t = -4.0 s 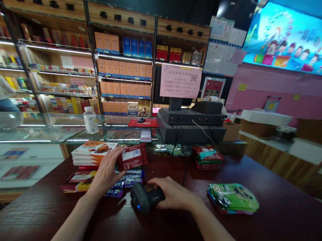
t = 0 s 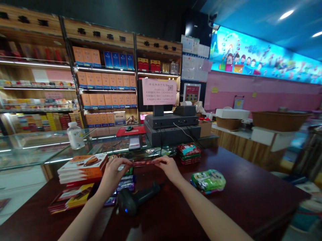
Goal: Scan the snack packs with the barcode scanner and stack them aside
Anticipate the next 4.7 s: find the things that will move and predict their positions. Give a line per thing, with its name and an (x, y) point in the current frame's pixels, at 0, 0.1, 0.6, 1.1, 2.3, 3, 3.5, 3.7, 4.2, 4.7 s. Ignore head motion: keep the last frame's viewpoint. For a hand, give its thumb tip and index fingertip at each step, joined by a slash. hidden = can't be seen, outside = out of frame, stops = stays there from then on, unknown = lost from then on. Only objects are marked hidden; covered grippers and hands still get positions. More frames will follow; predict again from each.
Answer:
red and teal snack pack: (142, 163) (145, 162) (166, 156) (181, 150) (189, 146) stops
left hand: (130, 165)/(130, 165) (133, 164)/(133, 164) (152, 157)/(155, 157) (169, 151)/(171, 150) (181, 148)/(183, 146) (176, 154)/(180, 146) (164, 155)/(170, 148) (156, 156)/(163, 150) (133, 163)/(140, 156) (116, 173)/(122, 164)
right hand: (155, 163)/(153, 162) (159, 163)/(156, 161) (179, 156)/(173, 153) (191, 149)/(187, 145) (196, 145)/(192, 141) (198, 146)/(194, 141) (194, 148)/(189, 142) (187, 151)/(182, 145) (166, 160)/(161, 154) (150, 166)/(145, 161)

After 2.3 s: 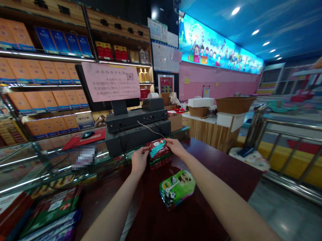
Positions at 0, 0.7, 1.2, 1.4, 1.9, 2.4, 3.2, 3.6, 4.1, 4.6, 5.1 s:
red and green snack pack: (55, 205) (55, 205) (55, 205) (55, 205) (55, 205) (55, 205) (54, 211) (55, 210) (64, 205) (63, 202) (66, 193)
left hand: (148, 151)/(150, 149) (142, 161)/(147, 149) (123, 168)/(132, 156) (110, 174)/(121, 161) (67, 197)/(84, 181) (34, 224)/(53, 201) (45, 219)/(47, 206) (42, 222)/(47, 206) (46, 220)/(50, 206) (44, 217)/(49, 201) (42, 220)/(46, 196)
right hand: (166, 144)/(161, 140) (168, 144)/(164, 139) (162, 149)/(157, 143) (154, 155)/(148, 148) (126, 174)/(120, 167) (101, 191)/(95, 184) (75, 208)/(67, 200) (74, 207)/(65, 208) (84, 202)/(78, 199) (77, 203)/(74, 196) (90, 201)/(84, 185)

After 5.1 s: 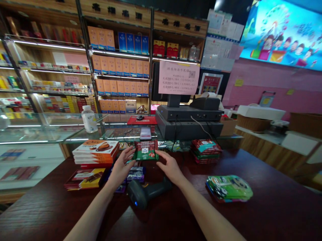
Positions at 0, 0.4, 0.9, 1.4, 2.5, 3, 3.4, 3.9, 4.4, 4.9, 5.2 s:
black handheld barcode scanner: (146, 193) (146, 193) (146, 193) (146, 193) (146, 193) (146, 193) (146, 193) (146, 193) (146, 194) (146, 181) (151, 166)
red and green snack pack: (146, 151) (150, 152) (149, 153) (147, 153) (151, 157) (149, 160) (147, 159) (140, 158) (129, 153) stops
left hand: (135, 160)/(133, 148) (139, 164)/(136, 149) (136, 164)/(138, 157) (129, 162)/(133, 159) (145, 164)/(139, 143) (142, 166)/(141, 144) (139, 165)/(141, 146) (134, 165)/(134, 146) (124, 160)/(122, 142) stops
right hand: (158, 163)/(154, 150) (160, 163)/(157, 154) (159, 164)/(157, 156) (159, 166)/(157, 158) (163, 155)/(162, 157) (159, 157)/(159, 158) (159, 157)/(157, 156) (160, 163)/(158, 150) (157, 204)/(146, 179) (156, 189)/(147, 177) (159, 177)/(153, 161)

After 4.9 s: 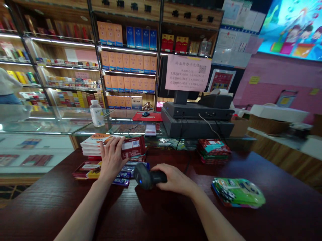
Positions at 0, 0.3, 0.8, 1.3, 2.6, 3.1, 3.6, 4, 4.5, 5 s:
black handheld barcode scanner: (149, 177) (155, 162) (156, 161) (151, 178) (150, 184) stops
red and green snack pack: (131, 147) (132, 148) (132, 148) (133, 149) (147, 155) (152, 153) (153, 151) (162, 149) (183, 146) (211, 145)
left hand: (126, 154)/(124, 137) (126, 154)/(125, 137) (127, 154)/(126, 138) (127, 154)/(126, 137) (138, 159)/(142, 142) (139, 152)/(135, 140) (138, 152)/(139, 151) (145, 153)/(147, 153) (167, 148)/(169, 149) (195, 146)/(197, 147)
right hand: (159, 186)/(151, 173) (163, 174)/(157, 157) (163, 173)/(159, 153) (160, 190)/(150, 164) (159, 158)/(159, 159) (163, 154)/(163, 155) (166, 153)/(164, 152) (176, 151)/(171, 148) (191, 154)/(190, 142) (219, 149)/(216, 140)

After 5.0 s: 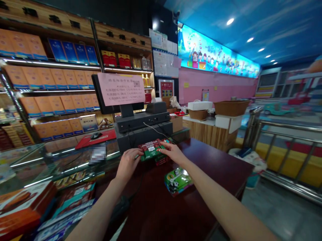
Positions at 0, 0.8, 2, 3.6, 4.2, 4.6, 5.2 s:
red and green snack pack: (151, 150) (163, 144) (162, 144) (159, 145) stops
red and teal snack pack: (77, 195) (77, 195) (77, 195) (77, 195) (77, 195) (83, 195) (92, 190)
left hand: (140, 156)/(142, 156) (155, 148)/(156, 149) (147, 152)/(153, 150) (73, 197)/(84, 188) (73, 203)/(77, 202) (75, 202)/(79, 198) (79, 201)/(84, 197)
right hand: (159, 150)/(158, 142) (170, 142)/(167, 138) (173, 142)/(170, 137) (123, 175)/(118, 171) (95, 193)/(90, 190) unknown

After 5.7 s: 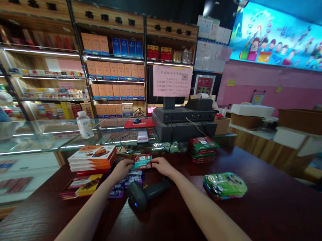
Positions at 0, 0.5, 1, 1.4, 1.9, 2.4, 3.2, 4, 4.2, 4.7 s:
red and teal snack pack: (142, 161) (147, 153) (149, 153) (151, 155) (148, 158) (148, 159) (147, 160) (140, 161) (136, 160) (129, 157)
left hand: (132, 166)/(136, 166) (134, 162)/(137, 155) (137, 166)/(139, 155) (138, 168)/(141, 157) (134, 162)/(136, 160) (135, 160)/(134, 158) (141, 169)/(139, 147) (134, 170)/(134, 152) (131, 169)/(131, 151) (125, 165)/(123, 148)
right hand: (152, 165)/(147, 165) (160, 163)/(154, 154) (166, 163)/(158, 155) (168, 161)/(161, 158) (164, 163)/(159, 161) (161, 159)/(161, 161) (158, 156)/(158, 158) (155, 162)/(154, 151) (155, 166)/(154, 153) (156, 208)/(142, 179)

